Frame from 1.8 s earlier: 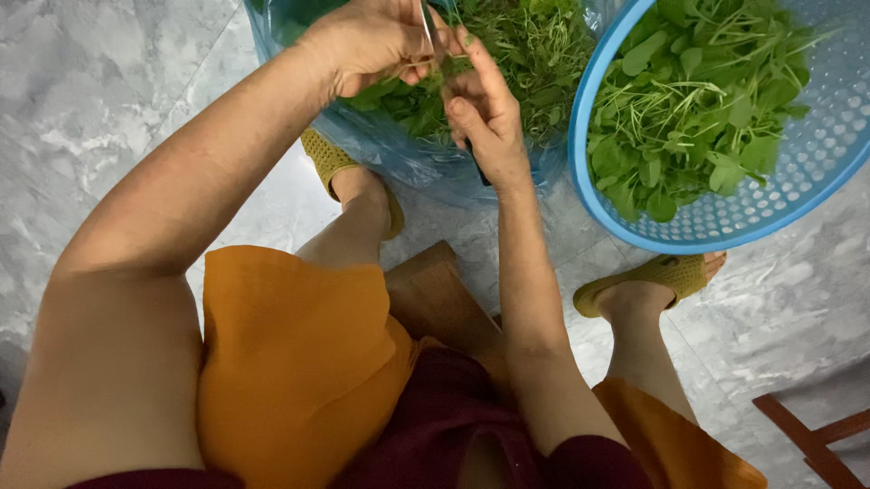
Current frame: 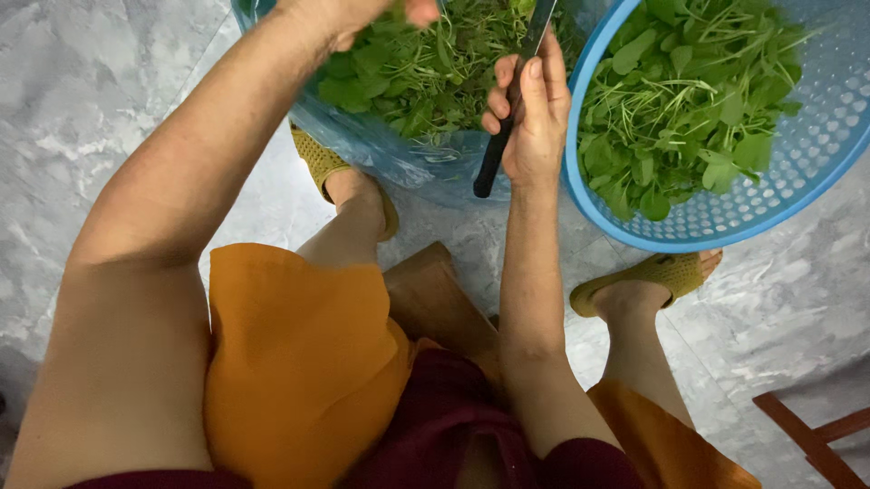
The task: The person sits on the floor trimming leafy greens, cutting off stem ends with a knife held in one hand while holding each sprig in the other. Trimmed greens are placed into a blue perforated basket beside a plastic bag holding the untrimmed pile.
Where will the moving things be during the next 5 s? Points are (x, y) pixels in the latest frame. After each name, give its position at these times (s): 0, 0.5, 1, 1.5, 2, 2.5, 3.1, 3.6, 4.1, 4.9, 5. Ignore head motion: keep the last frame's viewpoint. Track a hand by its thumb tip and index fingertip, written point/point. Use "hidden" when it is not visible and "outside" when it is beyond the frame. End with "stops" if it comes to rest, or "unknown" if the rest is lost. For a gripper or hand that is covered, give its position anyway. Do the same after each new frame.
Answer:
black-handled knife: (518, 84) (513, 80) (480, 86) (474, 88) (517, 87) (506, 90) (474, 93) (497, 91) (503, 90) (453, 102) (455, 103)
bunch of leafy sprigs: hidden hidden (401, 15) (432, 35) hidden hidden (430, 35) (441, 33) (362, 41) (408, 63) (409, 63)
right hand: (538, 67)/(546, 20) (523, 70)/(521, 28) (478, 83)/(483, 33) (474, 85)/(478, 40) (539, 64)/(515, 54) (524, 69)/(504, 41) (477, 84)/(473, 53) (506, 73)/(498, 44) (524, 70)/(514, 41) (460, 99)/(448, 62) (461, 98)/(450, 61)

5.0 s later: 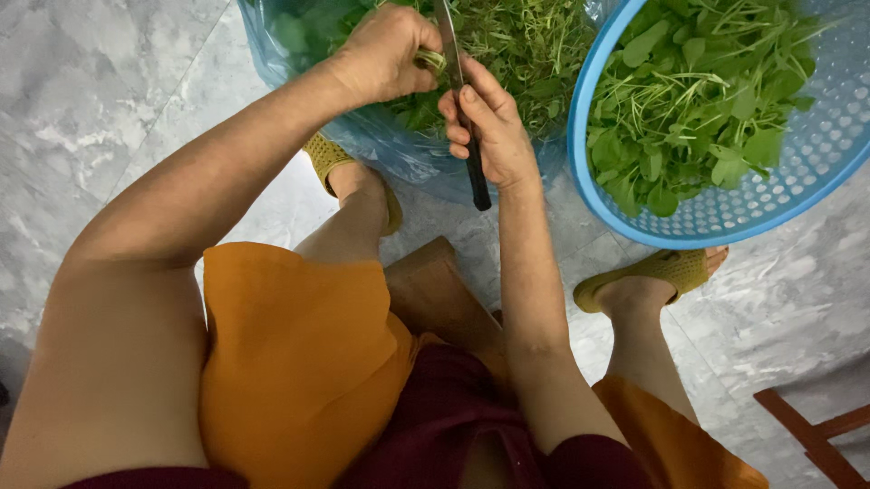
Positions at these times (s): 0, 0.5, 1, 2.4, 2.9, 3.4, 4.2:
black-handled knife: (459, 95) (472, 90) (524, 87) (507, 89) (492, 125) (517, 95) (496, 84)
bunch of leafy sprigs: (413, 54) (420, 58) (403, 10) (417, 32) hidden hidden hidden
left hand: (428, 80)/(434, 62) (447, 68)/(446, 63) (436, 17)/(447, 7) (457, 48)/(461, 40) (719, 84)/(741, 33) (437, 46)/(433, 34) (465, 28)/(463, 22)
right hand: (466, 90)/(455, 52) (475, 79)/(481, 41) (550, 64)/(549, 36) (518, 68)/(511, 45) (515, 73)/(505, 72) (534, 64)/(515, 41) (508, 78)/(496, 38)

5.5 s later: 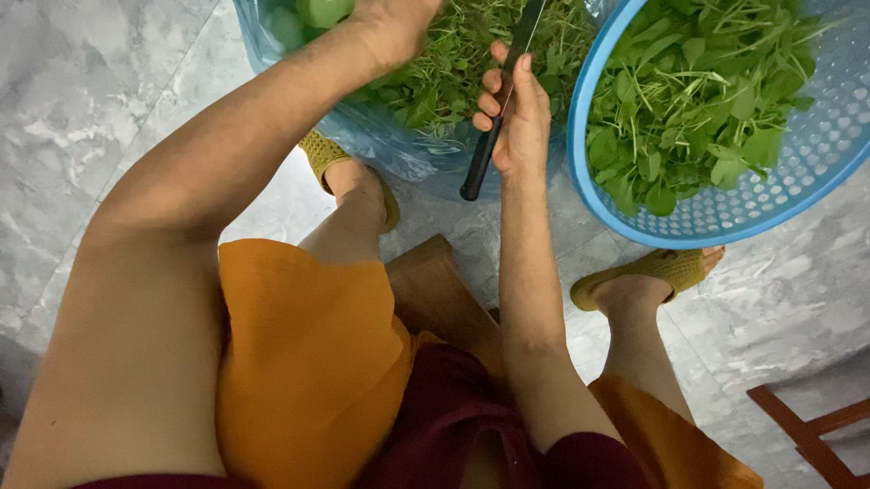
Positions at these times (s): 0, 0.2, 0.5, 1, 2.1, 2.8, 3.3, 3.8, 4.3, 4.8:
black-handled knife: (506, 87) (504, 90) (478, 91) (464, 90) (509, 118) (460, 76) (498, 76) (512, 78) (492, 82) (483, 88)
bunch of leafy sprigs: (352, 13) (339, 13) (389, 12) (405, 22) outside (409, 7) outside (389, 0) (400, 5) (407, 19)
right hand: (531, 64)/(498, 47) (525, 66)/(492, 49) (492, 74)/(465, 53) (473, 80)/(469, 41) (522, 91)/(512, 90) (460, 65)/(468, 20) (511, 55)/(500, 20) (523, 64)/(517, 30) (495, 75)/(507, 32) (485, 74)/(491, 38)

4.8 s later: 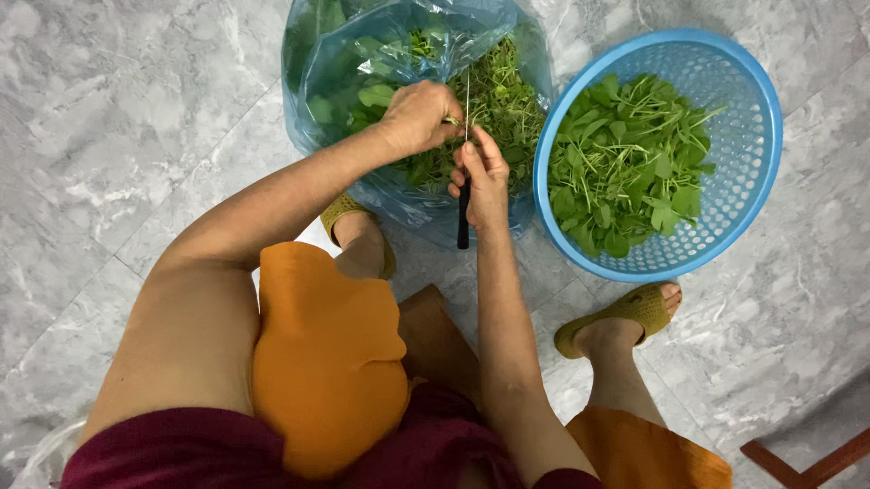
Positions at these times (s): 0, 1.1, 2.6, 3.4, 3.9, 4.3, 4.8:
black-handled knife: (466, 158) (493, 173) (475, 167) (471, 192) (466, 165) (487, 171) (467, 189)
bunch of leafy sprigs: (408, 109) (425, 104) (426, 120) (505, 109) hidden hidden hidden
large handful of trimmed greens: hidden hidden hidden hidden (617, 155) (618, 153) (641, 159)
left hand: (458, 136)/(459, 132) (464, 122)/(458, 107) (443, 134)/(448, 137) (527, 137)/(548, 119) (556, 200)/(652, 190) (591, 156)/(635, 168) unknown
right hand: (468, 146)/(471, 123) (504, 149)/(493, 138) (482, 151)/(475, 136) (479, 148)/(474, 145) (469, 122)/(474, 105) (489, 144)/(498, 130) (474, 145)/(474, 133)

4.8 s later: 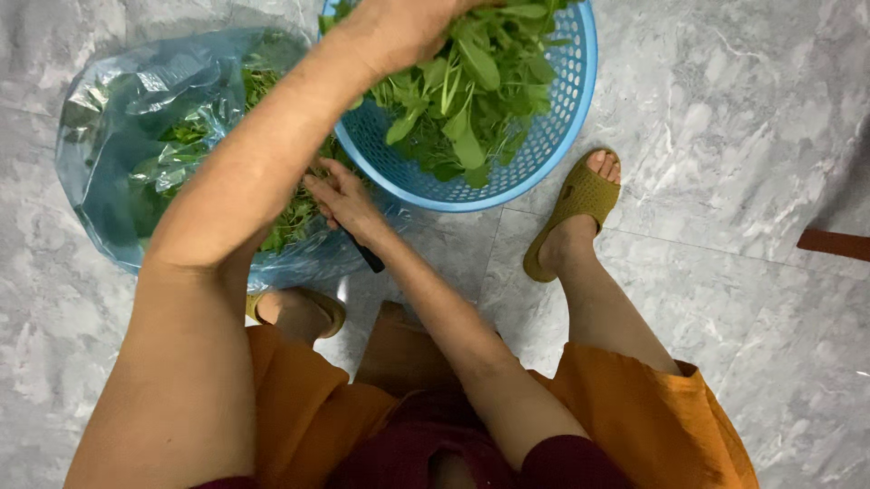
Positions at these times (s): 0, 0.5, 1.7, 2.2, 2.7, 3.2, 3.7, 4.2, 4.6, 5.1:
black-handled knife: (336, 212) (340, 216) (362, 158) (336, 196) (337, 195) (342, 190) (341, 186) (349, 185) stops
blue plastic bag of greens: (211, 156) (211, 156) (216, 175) (224, 175) (231, 175) stops
clump of untrimmed greens: hidden hidden hidden hidden hidden (258, 191) (242, 191) (241, 162) (260, 139) hidden
right hand: (302, 176)/(307, 159) (305, 177)/(307, 156) (349, 131)/(347, 124) (312, 172)/(317, 158) (315, 173)/(319, 162) (319, 166)/(324, 154) (320, 163)/(322, 154) (328, 160)/(331, 151) (330, 155)/(331, 155) (330, 157)/(328, 148)

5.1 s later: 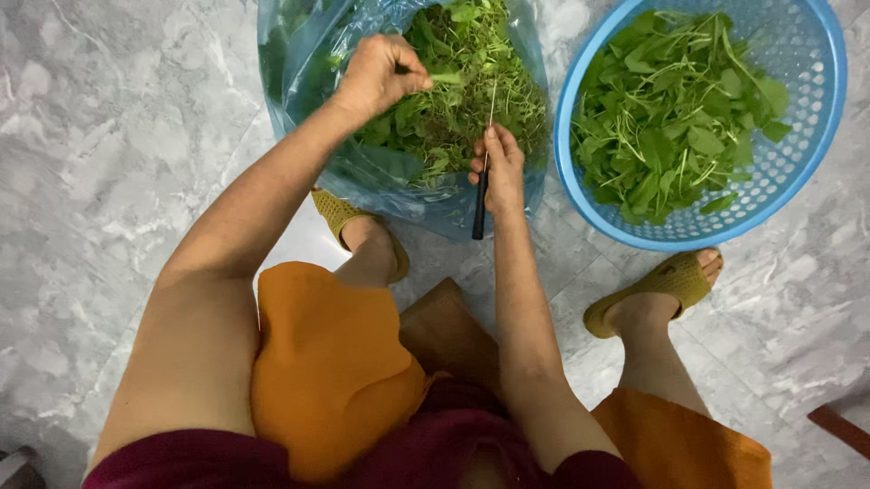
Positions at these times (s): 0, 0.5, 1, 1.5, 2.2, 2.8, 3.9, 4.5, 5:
black-handled knife: (487, 155) (481, 146) (474, 142) (470, 146) (469, 148) (487, 152) (460, 149) (472, 141) (470, 155)
small bunch of green sprigs: (435, 79) (447, 106) (446, 107) (438, 105) (443, 112) (437, 85) (433, 98) (419, 110) (439, 113)
left hand: (424, 86)/(419, 81) (445, 115)/(442, 105) (456, 114)/(455, 110) (451, 117)/(457, 103) (446, 114)/(448, 113) (462, 87)/(465, 88) (445, 109)/(448, 106) (446, 138)/(454, 104) (454, 121)/(457, 114)
right hand: (491, 128)/(485, 118) (482, 126)/(483, 100) (477, 129)/(473, 103) (469, 133)/(469, 107) (471, 129)/(471, 109) (493, 127)/(485, 117) (458, 142)/(472, 101) (477, 133)/(477, 103) (468, 143)/(475, 111)

